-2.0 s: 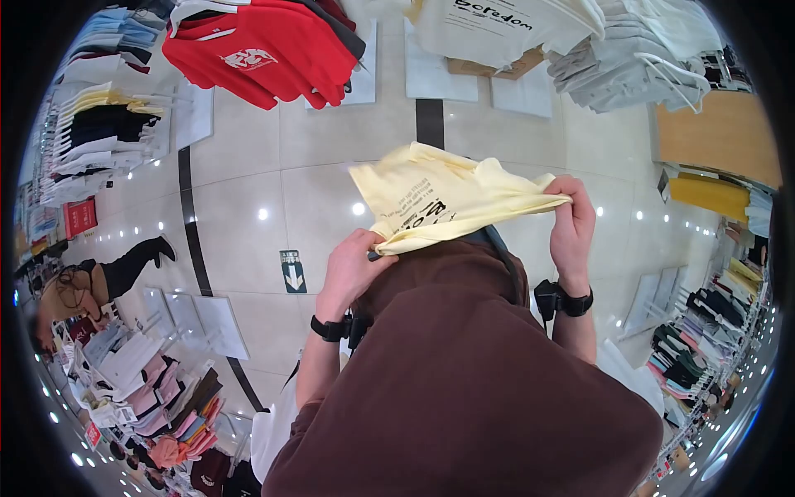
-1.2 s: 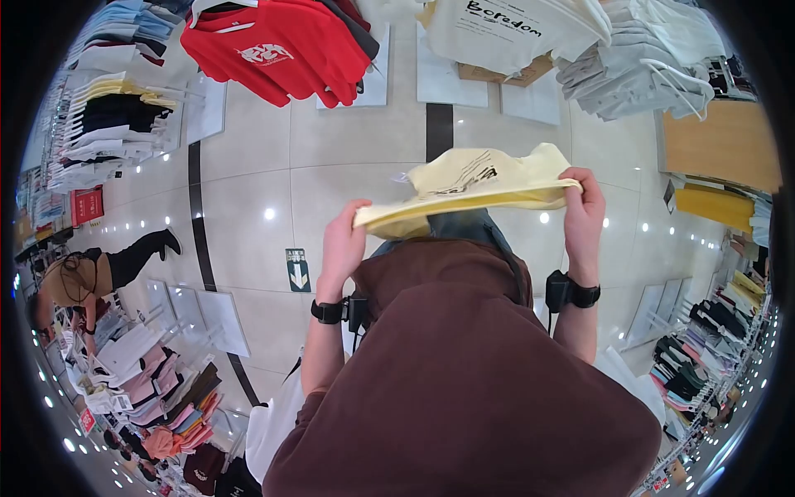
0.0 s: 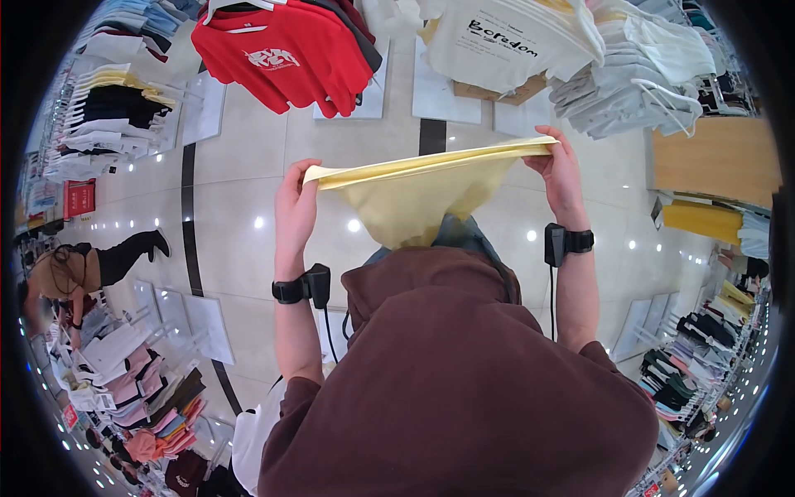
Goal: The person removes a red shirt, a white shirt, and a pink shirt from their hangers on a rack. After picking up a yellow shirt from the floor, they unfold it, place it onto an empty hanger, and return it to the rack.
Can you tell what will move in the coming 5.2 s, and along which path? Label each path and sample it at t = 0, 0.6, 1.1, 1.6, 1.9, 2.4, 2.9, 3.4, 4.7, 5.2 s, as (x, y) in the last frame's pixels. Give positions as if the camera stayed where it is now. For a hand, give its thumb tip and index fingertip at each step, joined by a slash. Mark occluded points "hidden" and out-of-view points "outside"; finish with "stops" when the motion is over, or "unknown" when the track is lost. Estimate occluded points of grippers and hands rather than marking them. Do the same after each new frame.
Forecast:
yellow printed T-shirt: (422, 189) (455, 168) (445, 274) (416, 286) (414, 266) (428, 164) (452, 95) (479, 94) (576, 73) (566, 101)
left hand: (313, 178)/(318, 166) (452, 252)/(459, 236) (390, 283)/(384, 196) (349, 349)/(355, 344) (336, 322)/(338, 305) (289, 163)/(294, 158) (331, 58)/(340, 55) (393, 42)/(392, 46) (518, 55)/(517, 46) (493, 92)/(512, 98)
right hand: (549, 141)/(534, 129) (558, 87)/(532, 75) (397, 227)/(370, 254) (507, 338)/(467, 301) (516, 275)/(517, 259) (572, 130)/(559, 124) (580, 79)/(569, 69) (590, 75)/(578, 71) (632, 98)/(620, 88) (620, 106)/(616, 102)

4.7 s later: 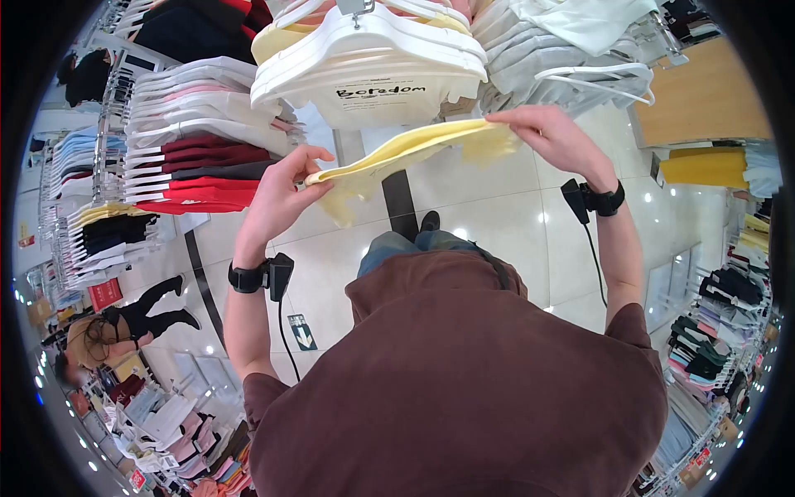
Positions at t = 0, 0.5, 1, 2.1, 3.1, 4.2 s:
yellow printed T-shirt: (410, 152) (417, 183) (417, 187) (397, 183) (372, 186) (330, 186)
white hanger: (363, 40) (363, 40) (363, 40) (363, 40) (357, 44) (408, 126)
left hand: (327, 181)/(329, 163) (328, 221)/(358, 209) (326, 229)/(350, 214) (315, 188)/(310, 180) (334, 187)/(349, 178) (305, 191)/(309, 168)
right hand: (517, 128)/(496, 122) (508, 142)/(502, 138) (513, 150)/(504, 146) (501, 178)/(496, 176) (402, 58)/(412, 46) (454, 134)/(455, 124)

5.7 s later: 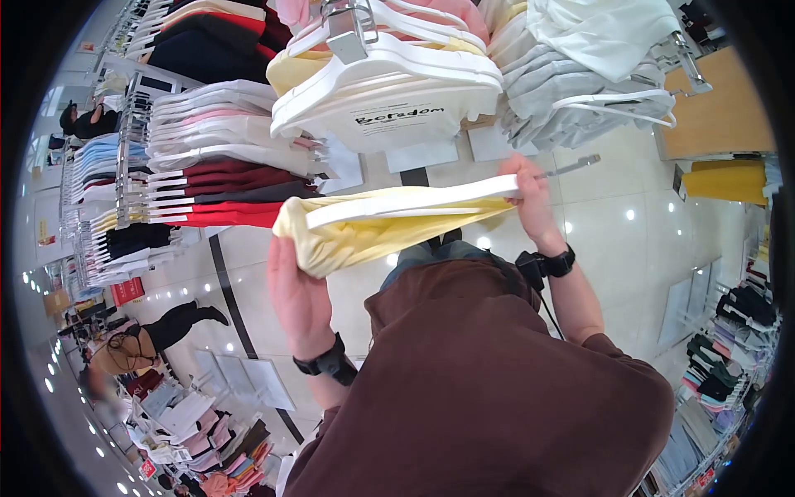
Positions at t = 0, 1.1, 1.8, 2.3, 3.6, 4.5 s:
yellow printed T-shirt: (379, 227) (442, 179) (373, 204) (318, 232) (393, 192) (402, 204)
white hanger: (429, 199) (455, 149) (385, 89) (359, 114) (375, 137) (391, 157)
left hand: (279, 240)/(293, 211) (365, 194)/(353, 172) (294, 201)/(288, 198) (280, 240)/(268, 232) (277, 227)/(267, 220) (292, 230)/(280, 230)
right hand: (516, 168)/(504, 185) (493, 140)/(482, 136) (549, 140)/(536, 118) (500, 168)/(491, 165) (558, 160)/(554, 154) (515, 179)/(520, 155)

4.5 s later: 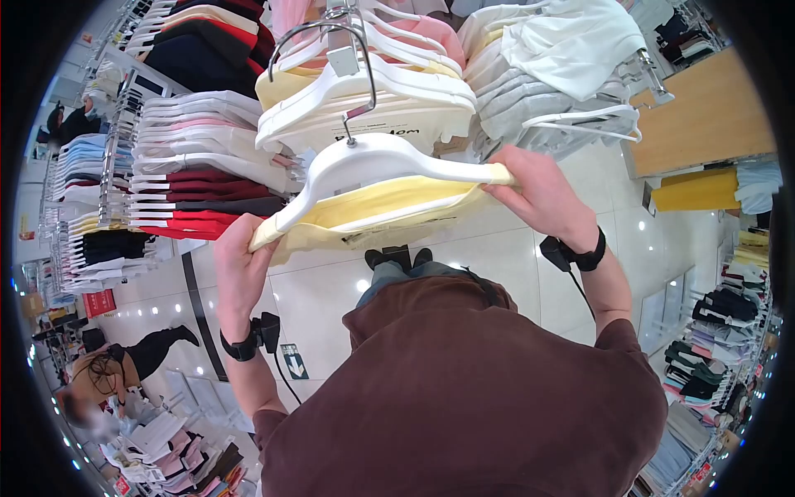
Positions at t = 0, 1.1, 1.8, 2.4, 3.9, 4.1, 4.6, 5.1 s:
yellow printed T-shirt: (383, 211) (387, 172) (354, 151) (346, 143) stops
white hanger: (373, 168) (380, 122) (366, 120) (359, 128) (346, 119) stops
left hand: (276, 234)/(263, 234) (304, 169)/(294, 164) (281, 162)/(279, 145) (257, 168)/(262, 158) (268, 123)/(253, 101) (272, 128)/(266, 102) (281, 129)/(272, 99) (266, 15)/outside
right hand: (488, 187)/(492, 166) (471, 143)/(473, 131) (452, 132)/(454, 117) (473, 127)/(471, 112) (430, 87)/(443, 67) (438, 88)/(449, 67) (437, 89)/(451, 65) (443, 96)/(455, 70)

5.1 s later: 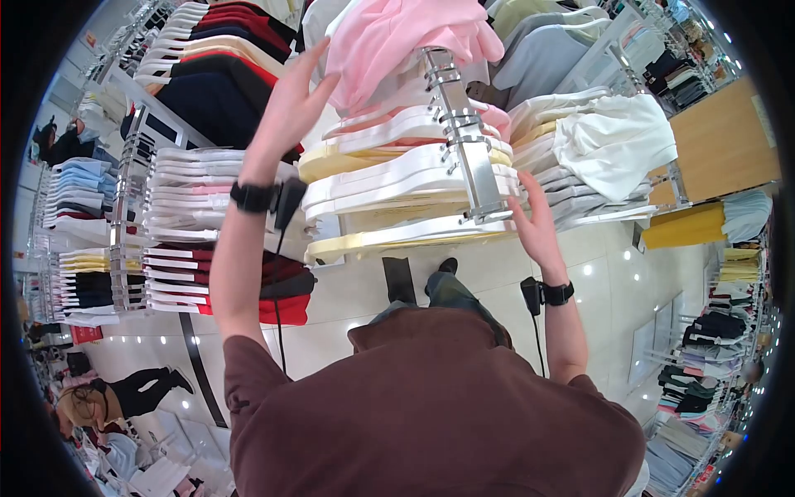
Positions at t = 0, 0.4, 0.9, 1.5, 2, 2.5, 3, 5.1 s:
pink shirt: (397, 40) (420, 25) (422, 35) (431, 30) (443, 30) (426, 29) stops
white shirt: (320, 22) (320, 22) (320, 22) (320, 22) (320, 22) outside outside (389, 33)
left hand: (341, 84)/(326, 44) (349, 50)/(349, 31) (347, 77)/(343, 67) (345, 28)/(342, 19) (356, 65)/(361, 52) (327, 29)/(324, 22) outside unknown
right hand: (511, 203)/(520, 175) (521, 228)/(532, 201) (517, 219)/(527, 192) (508, 220)/(519, 189) (509, 223)/(520, 192) (507, 219)/(517, 188) (509, 222)/(517, 191) (421, 17)/outside

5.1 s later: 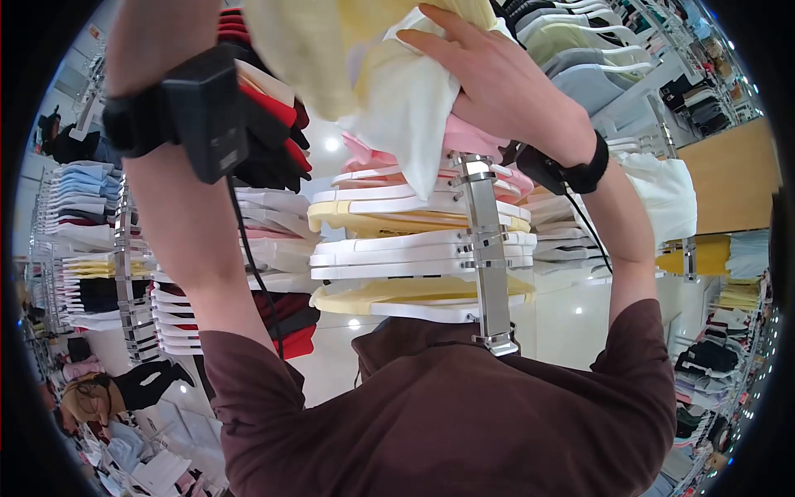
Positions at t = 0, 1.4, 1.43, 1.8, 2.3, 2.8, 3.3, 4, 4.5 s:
white shirt: (412, 106) (355, 265) (355, 265) hidden hidden hidden hidden hidden hidden
yellow printed T-shirt: (320, 47) (314, 402) (324, 397) (418, 375) (493, 412) (504, 426) stops
right hand: (453, 76)/(413, 39) (522, 427)/(486, 394) (511, 460)/(466, 440) (412, 407)/(405, 383) (514, 407)/(486, 387) (515, 425)/(496, 416) (508, 432)/(496, 416) (513, 415)/(497, 404) (519, 399)/(503, 388)

